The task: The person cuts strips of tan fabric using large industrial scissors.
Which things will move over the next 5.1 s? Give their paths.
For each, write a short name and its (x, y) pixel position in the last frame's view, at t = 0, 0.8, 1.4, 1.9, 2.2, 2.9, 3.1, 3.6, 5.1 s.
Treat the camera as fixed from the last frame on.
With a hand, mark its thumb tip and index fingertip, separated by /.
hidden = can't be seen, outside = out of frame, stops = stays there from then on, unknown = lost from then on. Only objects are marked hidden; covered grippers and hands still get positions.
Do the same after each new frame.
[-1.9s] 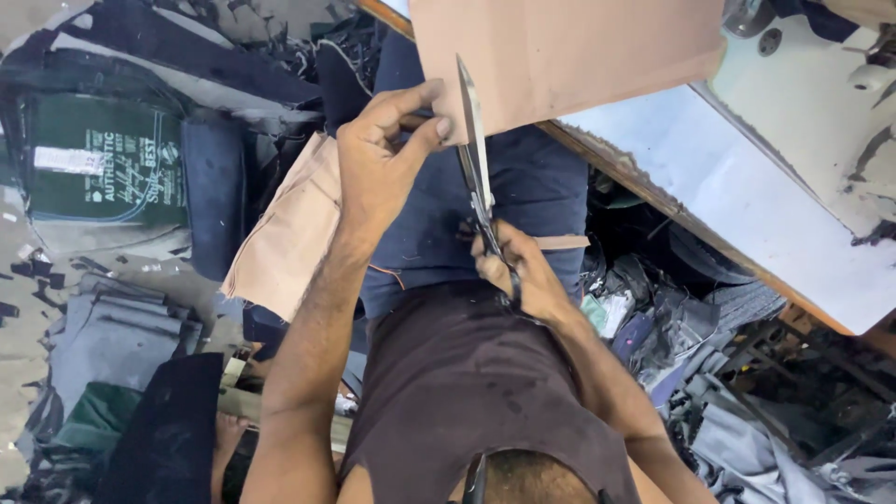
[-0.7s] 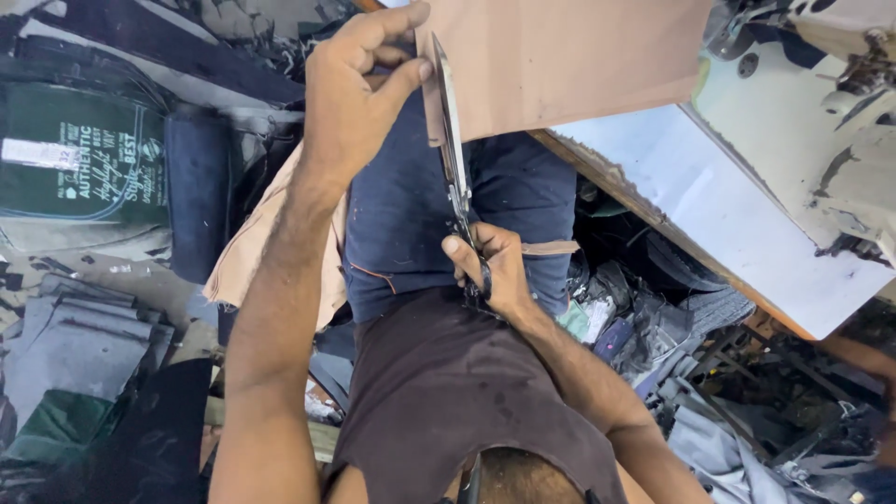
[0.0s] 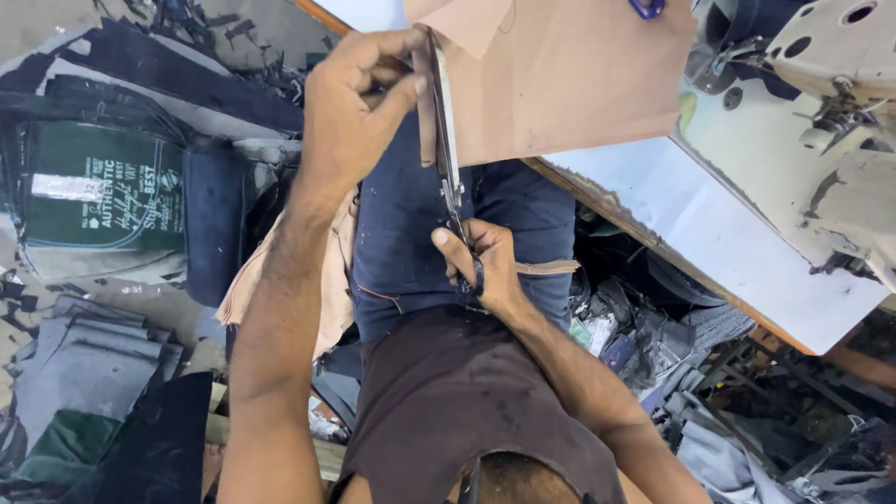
large tailor's scissors: (451, 193) (444, 162) (442, 131) (441, 127) (440, 117) (665, 241) (689, 271) (619, 266) (487, 213)
tan fabric sheet: (554, 67) (551, 48) (554, 43) (550, 45) (551, 39) (604, 144) (604, 144) (604, 144) (601, 98)
narrow tan fabric strip: (424, 91) (421, 69) (415, 22) (412, 28) (409, 30) (574, 291) (587, 269) (541, 278) (541, 278)
left hand: (418, 80)/(418, 35) (416, 53)/outside (411, 13)/outside (410, 11)/outside (402, 5)/outside (553, 308)/(574, 307) (569, 285)/(591, 286) (504, 169)/(495, 159) (472, 140)/(470, 108)
right hand: (440, 234)/(448, 257) (430, 206)/(440, 230) (433, 172)/(436, 201) (426, 164)/(441, 203) (426, 158)/(442, 199) (647, 288)/(627, 295) (678, 313)/(649, 318) (613, 307)/(601, 312) (481, 267)/(477, 265)

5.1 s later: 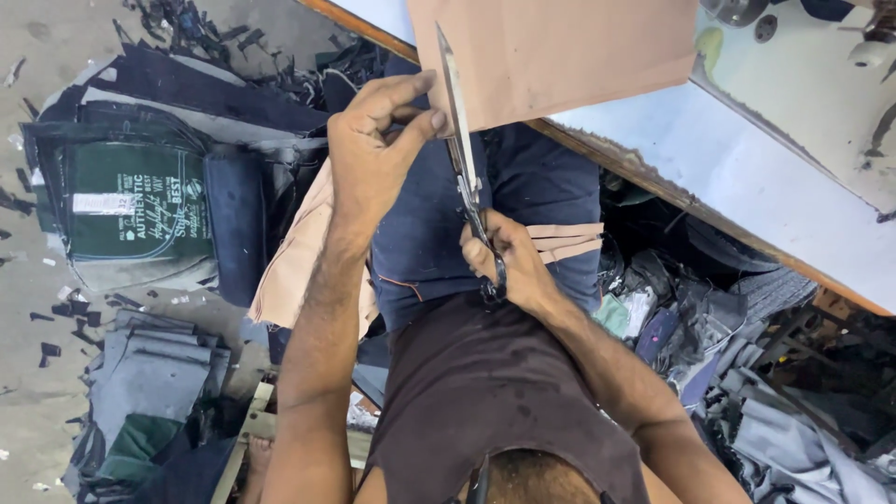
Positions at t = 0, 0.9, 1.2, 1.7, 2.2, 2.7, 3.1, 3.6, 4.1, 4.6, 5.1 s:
large tailor's scissors: (469, 190) (464, 184) (453, 142) (448, 131) (439, 97) (433, 71) (643, 193) (732, 238) (617, 226) (573, 149) (575, 188)
tan fabric sheet: (557, 45) (563, 26) (565, 4) outside outside outside (622, 78) (622, 78) (622, 78) (602, 23) (593, 18)
narrow tan fabric strip: hidden (430, 63) (428, 55) (416, 35) (409, 3) outside (534, 215) (601, 235) (526, 259) stops
left hand: (437, 113)/(430, 79) (421, 26)/outside (420, 32)/outside (408, 1)/outside outside outside (530, 230)/(552, 197) (598, 253)/(629, 250) (474, 95)/(446, 77) (466, 85)/(447, 66) (473, 96)/(470, 63)
right hand: (465, 247)/(467, 247) (459, 225)/(469, 250) (445, 190)/(449, 211) (434, 176)/(450, 208) (433, 135)/(437, 170) (423, 117)/(447, 164) (629, 248)/(620, 258) (716, 279)/(690, 285) (608, 273)/(605, 279) (574, 194)/(574, 226) (587, 248)/(582, 262)

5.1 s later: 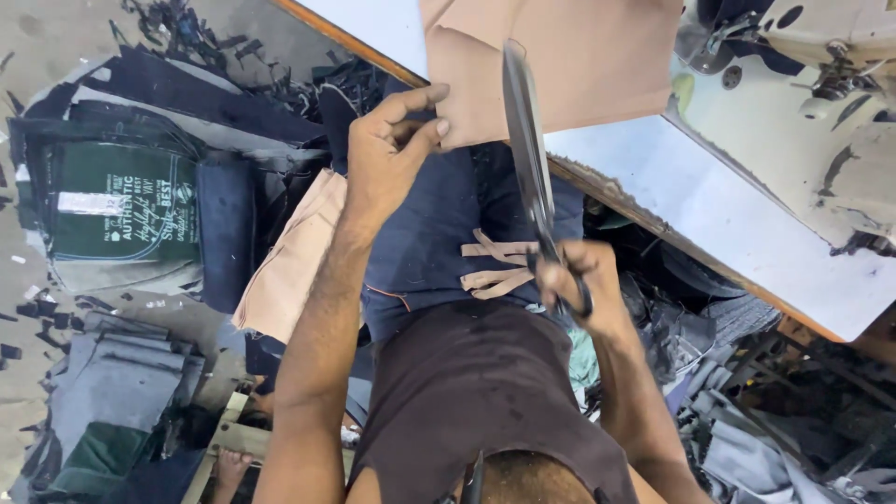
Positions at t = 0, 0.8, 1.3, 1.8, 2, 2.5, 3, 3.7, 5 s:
large tailor's scissors: (540, 213) (477, 215) (469, 212) (467, 210) (469, 212) (465, 213) (460, 163) (459, 139) (681, 220)
tan fabric sheet: (554, 56) (548, 61) (546, 64) (545, 65) (549, 61) (542, 42) (542, 34) (543, 25) (566, 100)
narrow tan fabric strip: hidden hidden hidden (438, 100) (430, 92) (428, 81) (429, 66) (428, 33) (582, 268)
left hand: (443, 121)/(442, 89) (444, 126)/(439, 84) (443, 127)/(438, 85) (437, 117)/(434, 74) (431, 70)/(430, 27) (426, 63)/outside (425, 62)/outside (423, 13)/outside (565, 292)/(591, 290)
right hand: (550, 271)/(546, 283) (478, 266)/(468, 264) (458, 254)/(458, 256) (452, 249)/(457, 264) (456, 249)/(460, 267) (461, 251)/(467, 273) (451, 205)/(460, 231) (451, 179)/(456, 211) (667, 270)/(649, 280)

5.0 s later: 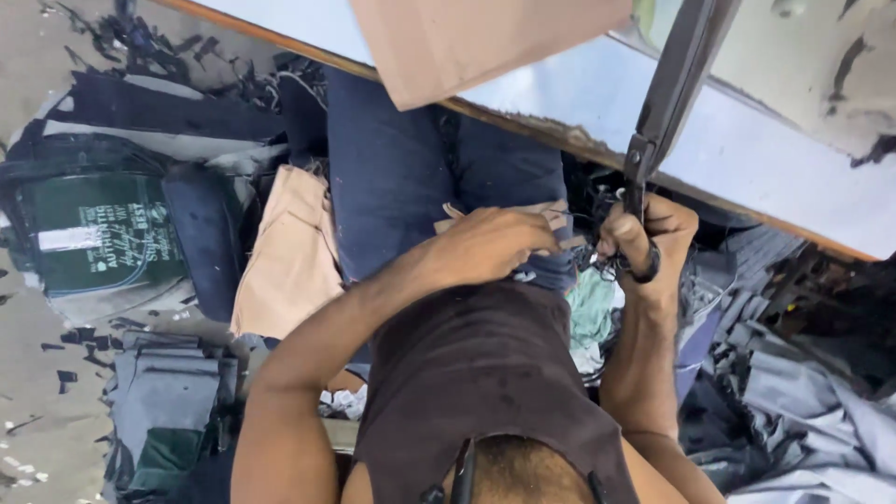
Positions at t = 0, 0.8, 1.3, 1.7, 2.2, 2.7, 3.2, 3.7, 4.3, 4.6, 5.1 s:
large tailor's scissors: (640, 157) (528, 192) (500, 224) (449, 181) (435, 170) (434, 169) (417, 148) (404, 115) (384, 60) (370, 45) (456, 102)
tan fabric sheet: (483, 34) (490, 14) outside outside outside outside outside outside outside outside outside
narrow tan fabric strip: (546, 224) (487, 241) (487, 241) hidden hidden hidden hidden hidden hidden hidden hidden
narrow tan fabric strip: hidden hidden hidden hidden hidden (371, 50) (364, 26) (348, 9) outside outside (375, 108)
left hand: (526, 254)/(555, 248) (378, 73)/(356, 56) (374, 68)/(363, 41) (379, 69)/(371, 40) (375, 78)/(356, 31) (369, 74)/(351, 24) (343, 17)/outside (330, 2)/outside outside outside (361, 136)/(369, 83)
right hand: (623, 219)/(615, 230) (528, 244)/(530, 252) (525, 282)/(517, 281) (456, 234)/(453, 233) (433, 225)/(442, 228) (426, 216)/(442, 233) (418, 196)/(428, 219) (400, 164)/(428, 195) (377, 105)/(403, 147) (364, 100)/(400, 139) (463, 167)/(489, 185)

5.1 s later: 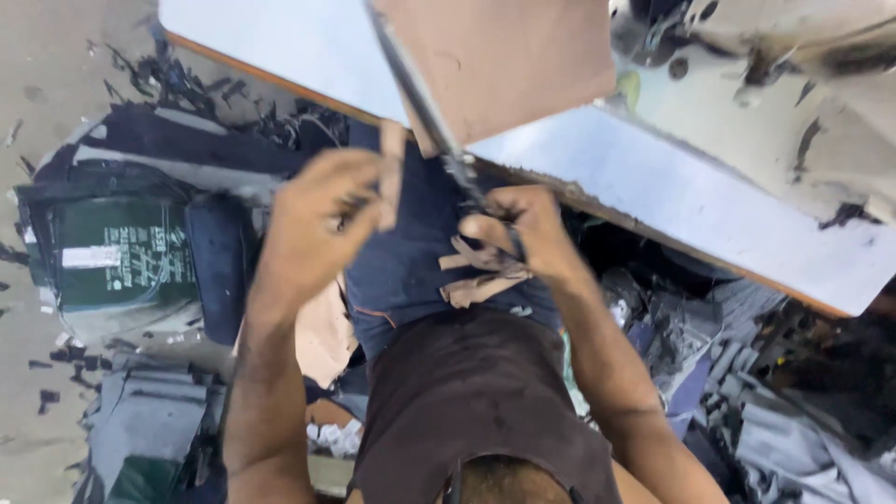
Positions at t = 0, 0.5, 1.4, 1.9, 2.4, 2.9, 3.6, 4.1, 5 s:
large tailor's scissors: (461, 168) (655, 211) (535, 242) (517, 265) (475, 227) (467, 223) (465, 218) (452, 184) (444, 158)
tan fabric sheet: (501, 59) (501, 59) (519, 83) (514, 80) (505, 75) (503, 78) (506, 50) (500, 34) (497, 15)
narrow tan fabric strip: (391, 174) (559, 240) (502, 279) (502, 279) hidden hidden hidden hidden hidden
narrow tan fabric strip: hidden hidden hidden hidden hidden hidden (409, 99) (406, 87) (394, 63)
left hand: (378, 200)/(387, 158) (536, 271)/(569, 262) (432, 140)/(401, 101) (424, 138)/(422, 113) (423, 141)/(415, 114) (420, 139)/(413, 112) (404, 80)/(385, 24) (399, 79)/(377, 16) (385, 34)/outside
right hand: (467, 224)/(490, 239) (639, 260)/(634, 270) (536, 291)/(548, 296) (534, 316)/(531, 313) (479, 270)/(478, 277) (465, 262)/(465, 271) (465, 253)/(473, 274) (449, 225)/(469, 251) (447, 200)/(457, 231)

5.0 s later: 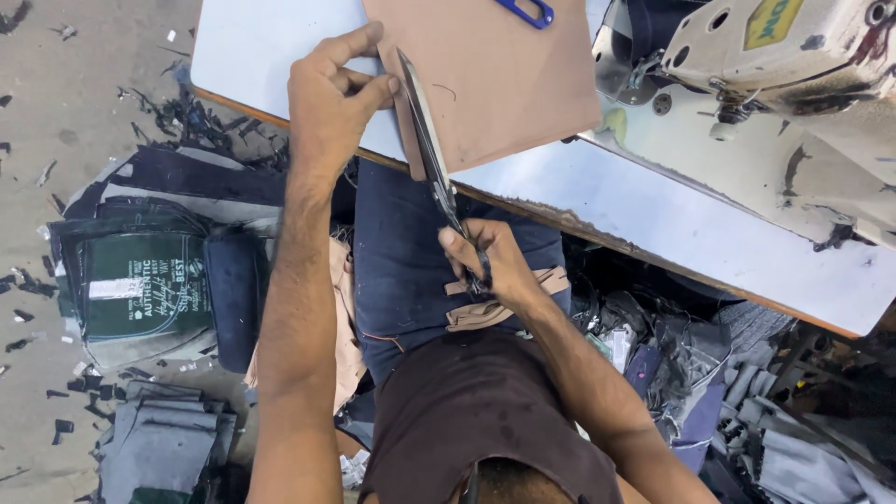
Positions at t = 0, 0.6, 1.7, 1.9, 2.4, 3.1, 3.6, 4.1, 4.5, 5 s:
large tailor's scissors: (444, 193) (435, 167) (507, 168) (586, 197) (665, 251) (564, 211) (534, 244) (540, 304) (497, 263) (474, 246)
tan fabric sheet: (493, 70) (493, 63) (536, 105) (536, 105) (536, 105) (579, 138) (508, 131) (490, 134) (489, 128) (488, 124)
narrow tan fabric strip: (402, 101) (399, 89) (388, 147) (511, 282) (562, 271) (493, 307) stops
left hand: (392, 81)/(374, 28) (387, 59)/(373, 7) (391, 170)/(396, 131) (510, 290)/(529, 264) (588, 296)/(603, 290) (460, 148)/(460, 109) (445, 190)/(428, 166) (435, 183)/(437, 164) (434, 182)/(432, 162) (431, 183)/(423, 160)
right hand: (445, 233)/(454, 261) (430, 205)/(451, 240) (510, 215)/(527, 241) (585, 247)/(589, 261) (656, 297)/(645, 307) (562, 255)/(582, 281) (535, 287)/(545, 309) (557, 353)/(555, 351) (506, 310)/(507, 309) (475, 289)/(470, 284)

